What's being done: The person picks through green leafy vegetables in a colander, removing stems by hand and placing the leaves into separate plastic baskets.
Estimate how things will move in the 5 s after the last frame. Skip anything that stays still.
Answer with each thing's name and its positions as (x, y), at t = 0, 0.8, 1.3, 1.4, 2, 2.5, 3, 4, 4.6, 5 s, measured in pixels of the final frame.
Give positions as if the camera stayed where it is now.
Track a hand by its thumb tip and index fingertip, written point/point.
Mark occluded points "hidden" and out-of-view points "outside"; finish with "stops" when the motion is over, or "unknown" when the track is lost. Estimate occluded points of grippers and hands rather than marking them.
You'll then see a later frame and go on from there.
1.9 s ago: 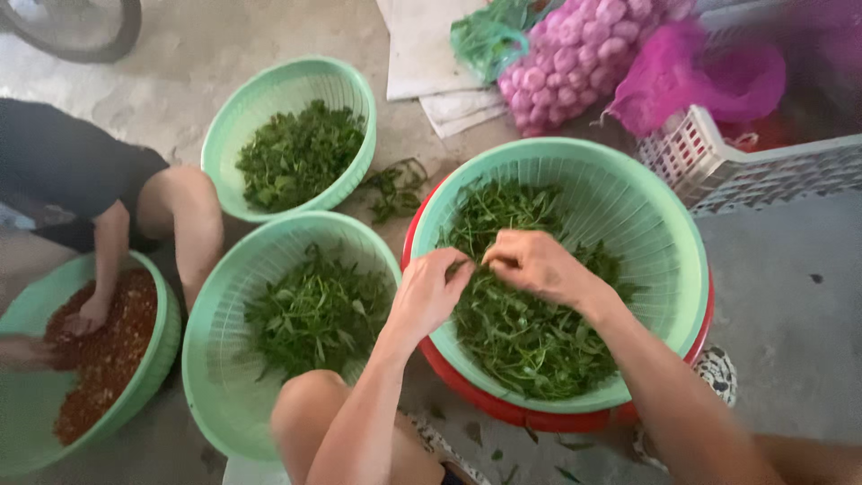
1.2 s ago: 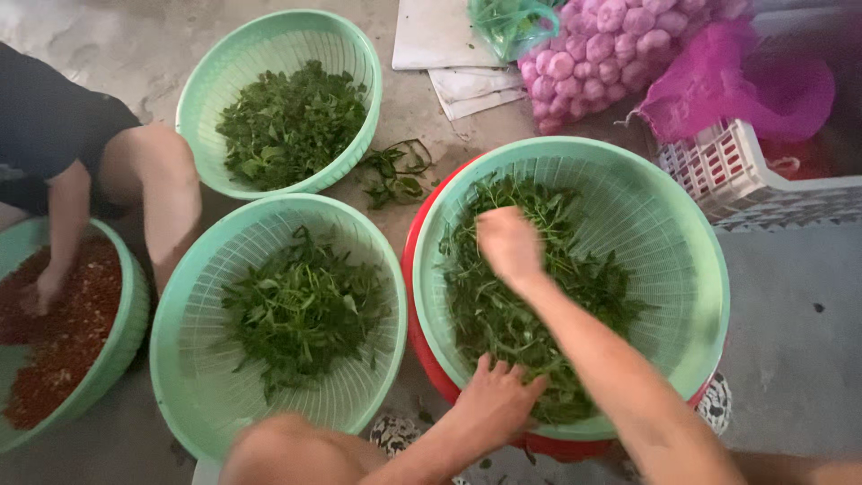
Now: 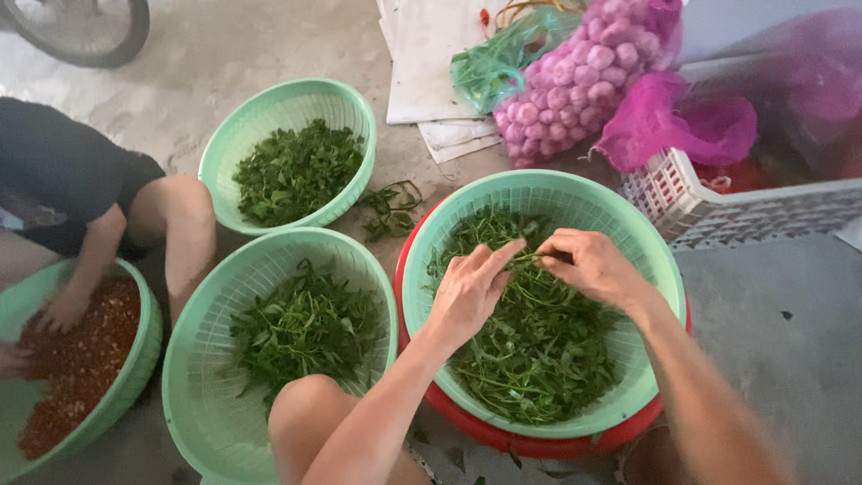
thin green vegetable stem: (531, 256) (522, 287) (522, 285) (523, 285) (554, 279) hidden hidden hidden hidden hidden
thin green vegetable stem: hidden hidden hidden hidden hidden hidden (517, 276) (513, 274) (487, 287) hidden
left hand: (506, 276)/(513, 247) (521, 297)/(512, 296) (511, 292)/(502, 297) (506, 294)/(497, 297) (512, 335)/(513, 320) (492, 330)/(490, 291) (496, 287)/(503, 280) (492, 287)/(491, 282) (482, 290)/(478, 290) (471, 392)/(487, 346)
right hand: (541, 263)/(542, 255) (532, 289)/(533, 284) (540, 287)/(538, 280) (544, 287)/(542, 279) (545, 260)/(540, 266) (539, 300)/(541, 297) (532, 275)/(529, 269) (539, 276)/(529, 258) (492, 285)/(484, 284) (549, 253)/(547, 260)

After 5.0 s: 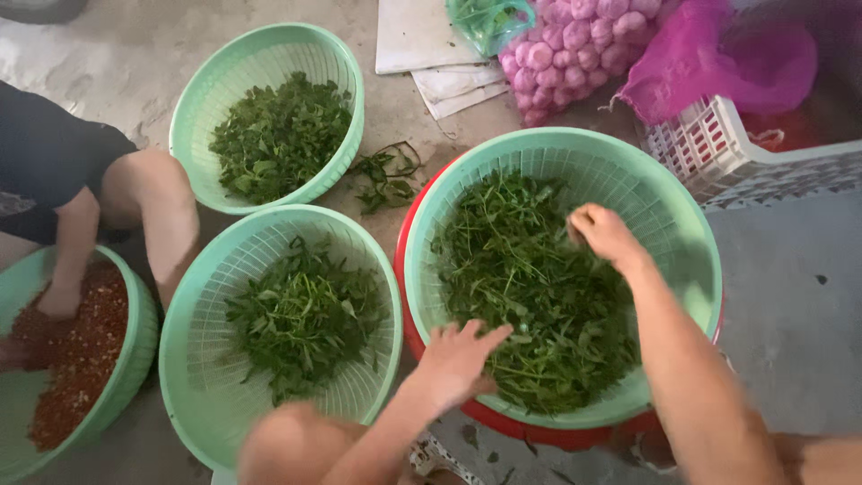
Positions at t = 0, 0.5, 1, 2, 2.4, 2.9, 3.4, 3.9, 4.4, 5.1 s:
leafy green sprig with pale leaves: hidden (544, 237) (555, 221) (540, 234) (541, 230) (532, 248) (547, 235) (545, 233) (555, 237) (553, 233)
left hand: (485, 380)/(502, 329) (490, 352)/(485, 316) (537, 298)/(524, 283) (537, 278)/(531, 281) (513, 266)/(511, 257) (493, 255)/(488, 248) (499, 263)/(507, 265) (495, 263)/(492, 254) (498, 261)/(492, 249) (516, 268)/(516, 263)
right hand: (570, 218)/(567, 225) (554, 249)/(560, 239) (560, 254)/(565, 256) (558, 258)/(552, 251) (560, 260)/(571, 260) (593, 257)/(588, 243) (564, 250)/(555, 249) (575, 247)/(565, 248) (596, 235)/(593, 240) (577, 245)/(576, 252)

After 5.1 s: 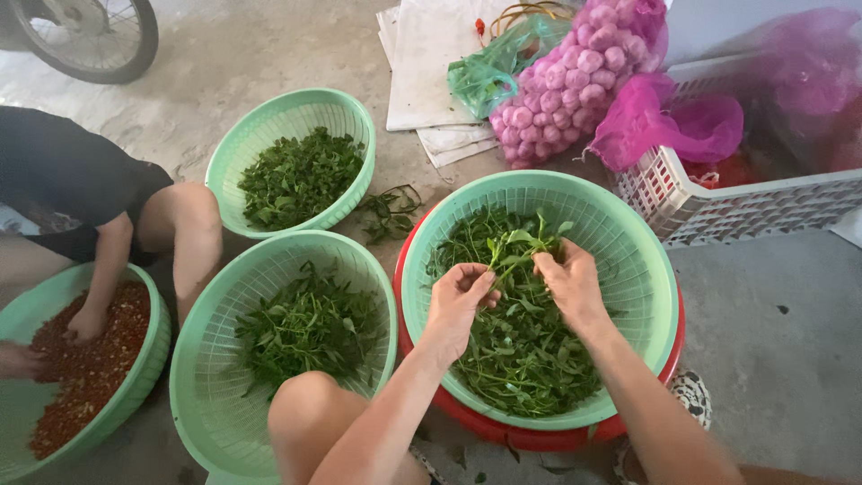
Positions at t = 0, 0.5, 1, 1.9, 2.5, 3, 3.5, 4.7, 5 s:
leafy green sprig with pale leaves: (519, 247) (496, 239) (493, 249) (327, 301) hidden hidden hidden hidden hidden
handful of leafy greens: hidden hidden hidden (474, 245) (488, 248) (524, 225) (521, 290) (548, 236) (535, 241)
left hand: (488, 274)/(489, 271) (470, 262)/(468, 259) (469, 265)/(471, 262) (523, 397)/(523, 372) (487, 398)/(487, 395) (474, 379)/(471, 355) (455, 294)/(458, 296) (480, 275)/(460, 244) (521, 272)/(490, 226)
right hand: (539, 258)/(539, 264) (534, 285)/(544, 288) (507, 283)/(500, 267) (337, 278)/(334, 260) (475, 264)/(501, 220) (530, 236)/(538, 204) (538, 345)/(529, 298) (568, 238)/(570, 221) (558, 251)/(558, 231)

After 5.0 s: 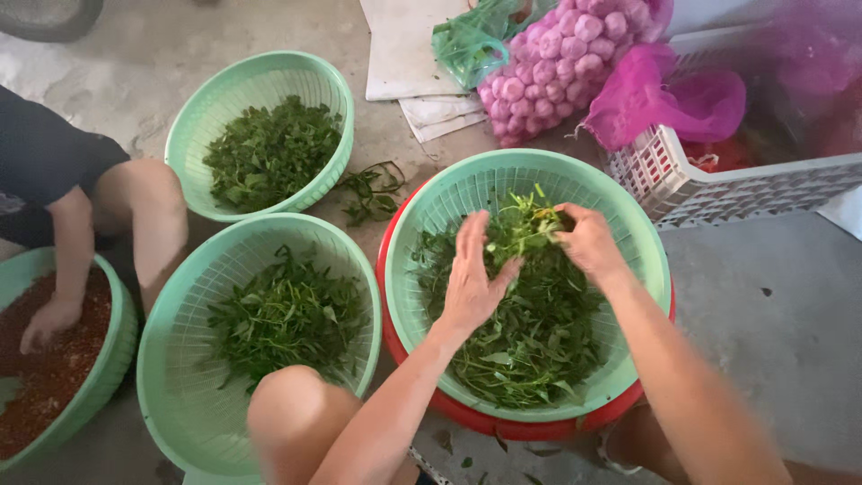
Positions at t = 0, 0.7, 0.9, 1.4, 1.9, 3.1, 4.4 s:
handful of leafy greens: (525, 226) (526, 245) (520, 239) (520, 253) hidden hidden hidden
thin green vegetable stem: hidden hidden hidden hidden (506, 253) (484, 254) hidden
left hand: (513, 261)/(481, 214) (514, 276)/(507, 233) (510, 271)/(509, 252) (489, 256)/(484, 249) (501, 265)/(498, 259) (460, 268)/(464, 264) (465, 313)/(462, 301)
right hand: (549, 236)/(549, 216) (536, 249)/(534, 230) (533, 244)/(532, 229) (546, 231)/(543, 199) (514, 267)/(508, 252) (507, 247)/(509, 241) (498, 297)/(491, 290)

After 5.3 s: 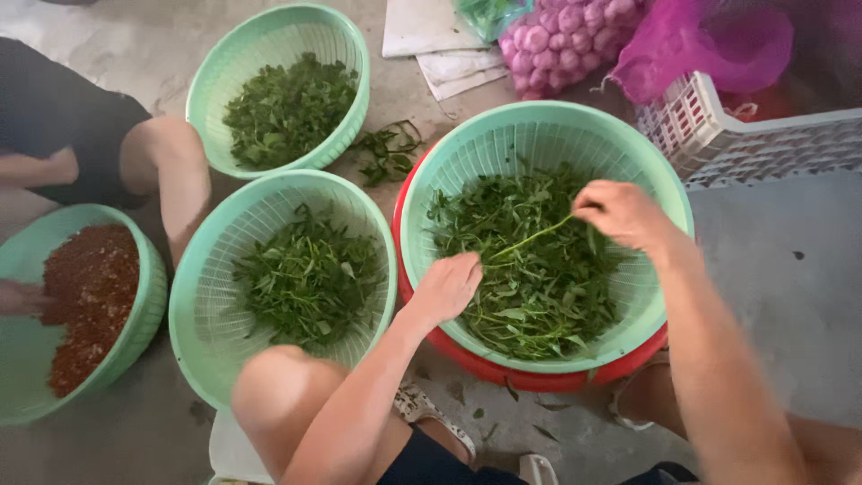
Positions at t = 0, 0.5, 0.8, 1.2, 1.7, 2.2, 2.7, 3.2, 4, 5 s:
long green vegetable stem: (531, 238) (525, 224) (522, 229) (514, 152) hidden hidden hidden hidden hidden hidden
left hand: (477, 271)/(471, 272) (514, 254)/(498, 211) (492, 251)/(496, 246) (472, 256)/(479, 256) (479, 309)/(469, 299) (470, 259)/(473, 252) (467, 254)/(466, 253) (454, 253)/(452, 251) (391, 236)/(374, 214) (473, 211)/(462, 201)
right hand: (577, 213)/(580, 209) (553, 215)/(553, 209) (545, 210)/(548, 206) (518, 154)/(523, 152) (487, 259)/(486, 256) (490, 260)/(486, 255) (540, 262)/(540, 265) (490, 254)/(488, 248) (475, 297)/(469, 264) (591, 193)/(591, 207)

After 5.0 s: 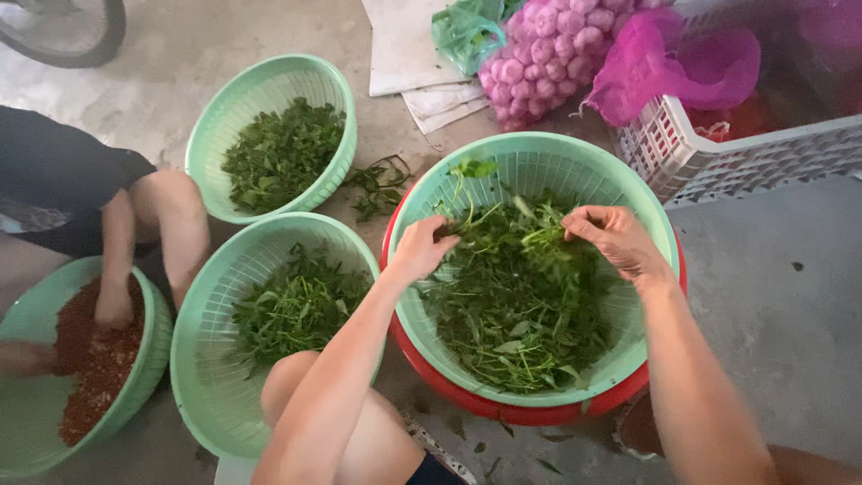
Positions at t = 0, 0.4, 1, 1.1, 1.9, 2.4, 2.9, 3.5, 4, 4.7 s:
leafy green sprig: (467, 189) (462, 201) (468, 225) (465, 233) (372, 194) (424, 218) hidden hidden hidden hidden
left hand: (456, 242)/(445, 232) (474, 247)/(476, 247) (496, 281)/(493, 272) (491, 270)/(480, 265) (387, 207)/(394, 205) (434, 223)/(440, 221) (304, 286)/(270, 266) (491, 293)/(483, 276) (498, 285)/(488, 270) (492, 289)/(488, 281)
right hand: (566, 221)/(569, 234) (546, 245)/(548, 240) (482, 249)/(488, 228) (485, 251)/(484, 234) (528, 264)/(520, 266) (489, 253)/(479, 255) (583, 251)/(597, 251) (518, 269)/(516, 272) (510, 254)/(502, 258) (510, 278)/(501, 265)

